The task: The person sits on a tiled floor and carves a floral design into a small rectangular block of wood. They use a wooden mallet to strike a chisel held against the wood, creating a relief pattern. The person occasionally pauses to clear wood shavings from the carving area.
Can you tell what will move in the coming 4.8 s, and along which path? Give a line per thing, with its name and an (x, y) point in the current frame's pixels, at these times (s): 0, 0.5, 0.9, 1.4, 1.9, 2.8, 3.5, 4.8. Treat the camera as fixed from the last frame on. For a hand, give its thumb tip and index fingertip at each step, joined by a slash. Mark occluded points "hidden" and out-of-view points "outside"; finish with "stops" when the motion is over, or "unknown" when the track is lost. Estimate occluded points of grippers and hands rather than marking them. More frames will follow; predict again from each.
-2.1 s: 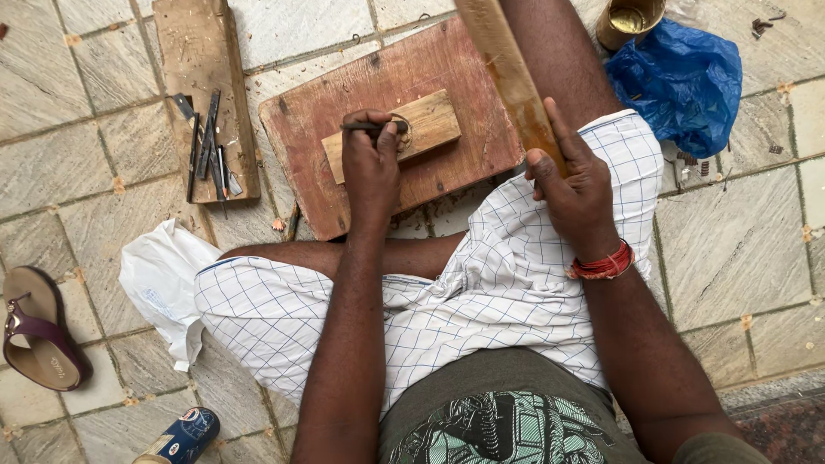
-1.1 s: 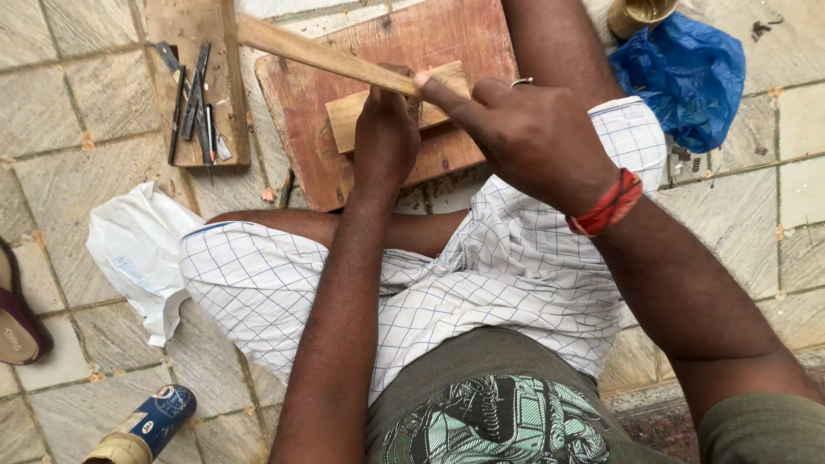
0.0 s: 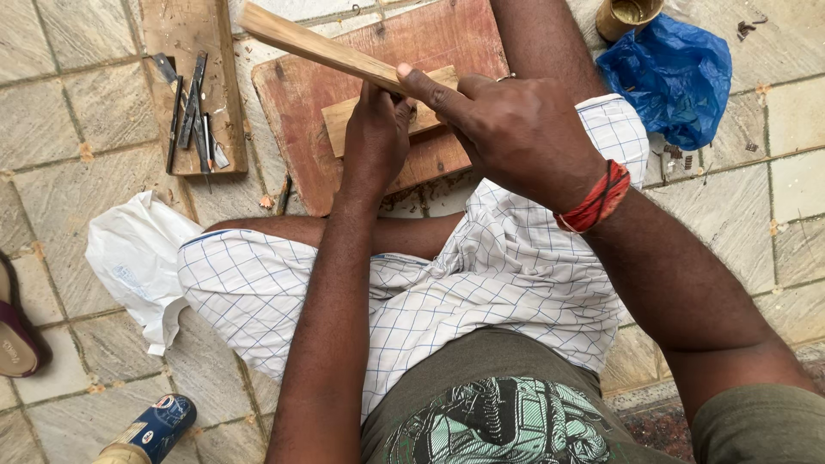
flat wooden mallet stick: (346, 59) (326, 48) (360, 67) (343, 24) (555, 44) (347, 39) (333, 42) (520, 56)
dark metal carving chisel: hidden (392, 96) (392, 97) (391, 99) (374, 83) (383, 83) hidden (392, 66)
left hand: (410, 99)/(392, 73) (410, 100)/(397, 84) (411, 102)/(397, 86) (408, 110)/(400, 99) (393, 88)/(383, 80) (400, 91)/(370, 61) (403, 96)/(383, 68) (398, 78)/(397, 60)
right hand: (447, 111)/(407, 66) (451, 111)/(417, 66) (453, 112)/(419, 69) (467, 108)/(448, 49) (564, 106)/(590, 45) (454, 120)/(439, 67) (445, 121)/(431, 74) (538, 132)/(565, 72)

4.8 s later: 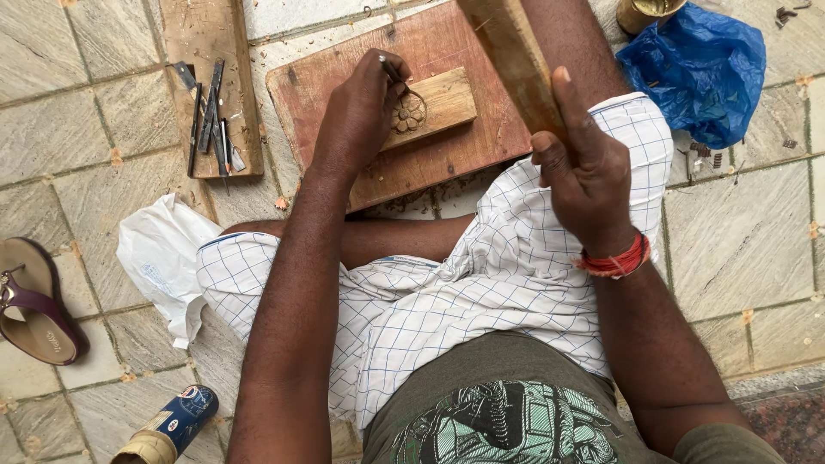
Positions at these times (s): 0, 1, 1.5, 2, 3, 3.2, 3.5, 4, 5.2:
flat wooden mallet stick: (516, 62) (435, 64) (419, 59) (448, 62) (450, 62) (442, 62) (454, 62) (376, 57) (447, 55)
dark metal carving chisel: (392, 71) (397, 76) (395, 76) (381, 77) (377, 72) (379, 70) (380, 68) hidden (368, 74)
left hand: (399, 82)/(397, 65) (391, 84)/(399, 72) (394, 83)/(394, 70) (389, 84)/(391, 69) (386, 85)/(381, 67) (386, 87)/(382, 69) (384, 86)/(380, 67) (386, 90)/(374, 66) (379, 87)/(375, 75)
right hand: (536, 139)/(562, 77) (484, 152)/(496, 103) (486, 159)/(497, 122) (492, 154)/(511, 103) (495, 152)/(512, 101) (488, 154)/(507, 101) (488, 146)/(514, 101) (468, 155)/(459, 114) (491, 140)/(506, 95)

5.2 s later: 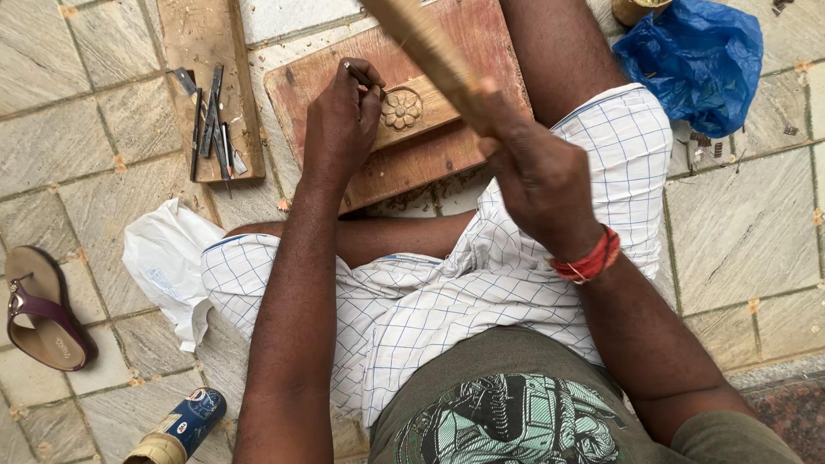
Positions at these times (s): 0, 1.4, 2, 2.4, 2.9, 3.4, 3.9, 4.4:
flat wooden mallet stick: (432, 54) (458, 63) (448, 60) (379, 57) (414, 61) (364, 55) (461, 60) (333, 71)
dark metal carving chisel: (362, 77) (378, 79) (385, 85) (385, 89) (370, 88) (363, 93) (355, 98) hidden
left hand: (374, 89)/(370, 78) (382, 96)/(381, 87) (375, 97)/(382, 87) (384, 96)/(383, 82) (377, 99)/(374, 83) (378, 102)/(373, 80) (368, 101)/(364, 91) (375, 107)/(364, 83)
right hand: (480, 136)/(491, 91) (489, 150)/(512, 98) (485, 156)/(509, 105) (457, 154)/(450, 109) (462, 150)/(468, 107) (453, 159)/(448, 115) (496, 141)/(515, 92) (457, 171)/(464, 134)

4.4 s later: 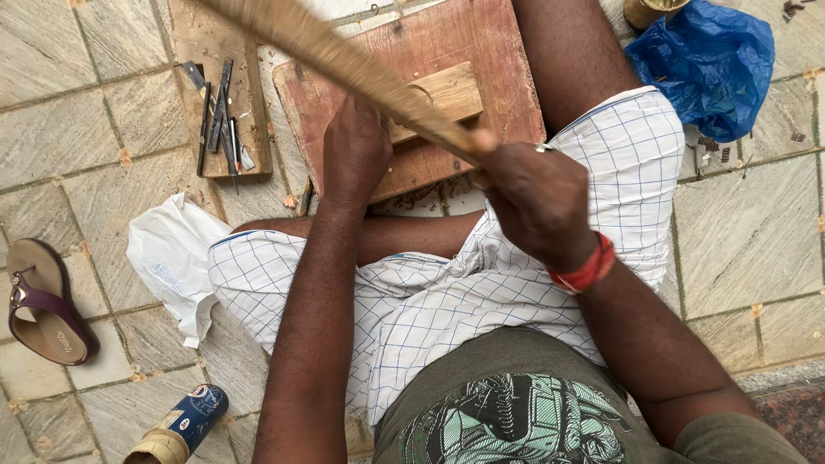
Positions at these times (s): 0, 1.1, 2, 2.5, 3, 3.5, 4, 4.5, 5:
flat wooden mallet stick: (348, 67) (400, 64) (481, 66) (490, 65) (488, 64) (453, 58) (392, 54) (450, 56) (408, 54)
dark metal carving chisel: hidden (373, 86) (369, 82) (388, 73) (386, 70) (382, 72) (386, 83) (385, 78) (390, 84)
left hand: (383, 104)/(373, 79) (387, 98)/(380, 85) (387, 94)/(386, 81) (400, 88)/(397, 81) (400, 87)/(398, 80) (396, 87)/(394, 81) (396, 84)/(392, 80) (400, 91)/(396, 87) (401, 98)/(392, 94)
right hand: (468, 171)/(478, 134) (472, 165)/(478, 120) (513, 151)/(531, 98) (519, 155)/(550, 103) (514, 156)/(551, 102) (487, 144)/(511, 87) (464, 147)/(453, 100) (491, 147)/(511, 92) (463, 149)/(475, 103)

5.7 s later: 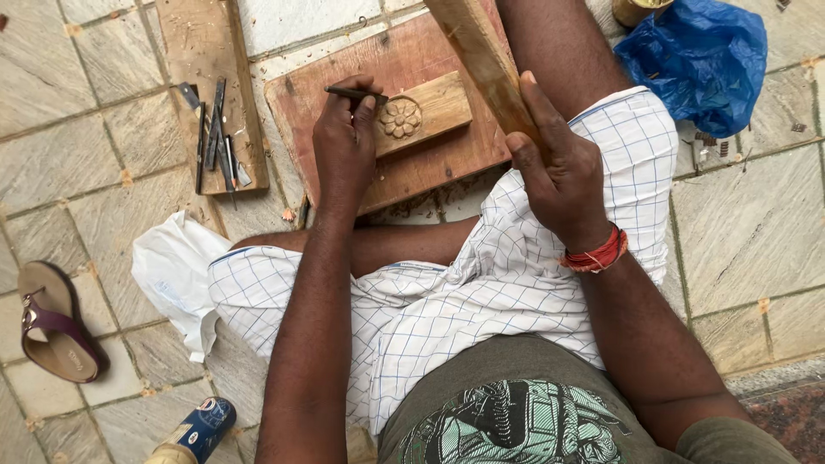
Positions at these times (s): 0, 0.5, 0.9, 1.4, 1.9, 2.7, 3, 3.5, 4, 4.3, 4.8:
flat wooden mallet stick: (485, 64) (428, 68) (367, 71) (459, 69) (358, 76) (475, 71) (451, 73) (383, 62) (370, 71) (416, 57) (401, 56)
dark metal carving chisel: (357, 94) (384, 94) (378, 93) (371, 92) (371, 89) (372, 86) (377, 80) (387, 85) (385, 92) (382, 74) (391, 74)
left hand: (371, 99)/(369, 80) (392, 104)/(390, 93) (384, 112)/(392, 100) (385, 98)/(380, 86) (397, 108)/(394, 87) (380, 94)/(380, 80) (384, 90)/(387, 76) (388, 92)/(390, 74) (384, 90)/(375, 73) (391, 78)/(391, 85) (398, 78)/(395, 85)
right hand: (511, 138)/(529, 83) (485, 160)/(501, 112) (462, 169)/(454, 130) (497, 152)/(512, 98) (462, 168)/(448, 126) (510, 152)/(526, 97) (501, 160)/(516, 103) (451, 132)/(437, 82) (455, 140)/(432, 92) (464, 126)/(459, 69) (465, 129)/(449, 76)

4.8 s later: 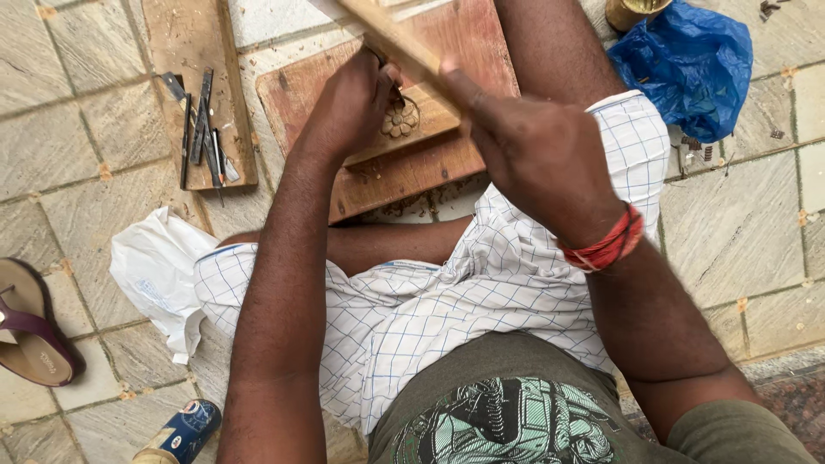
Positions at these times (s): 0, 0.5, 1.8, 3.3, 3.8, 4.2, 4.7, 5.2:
flat wooden mallet stick: (400, 45) (441, 44) (437, 55) (496, 65) (494, 67) (492, 68) (375, 62) (389, 58)
dark metal carving chisel: (384, 64) (381, 96) (413, 83) (353, 98) (369, 130) (378, 112) (398, 114) (396, 104)
left hand: (392, 69)/(388, 76) (403, 99)/(397, 94) (415, 96)/(404, 93) (379, 99)/(379, 92) (387, 126)/(385, 122) (397, 115)/(389, 109) (411, 116)/(398, 92) (410, 118)/(396, 93)
right hand: (464, 122)/(449, 68) (497, 132)/(500, 68) (487, 150)/(499, 102) (515, 140)/(536, 93) (512, 133)/(524, 87) (510, 133)/(522, 88) (473, 161)/(466, 121) (477, 154)/(472, 114)

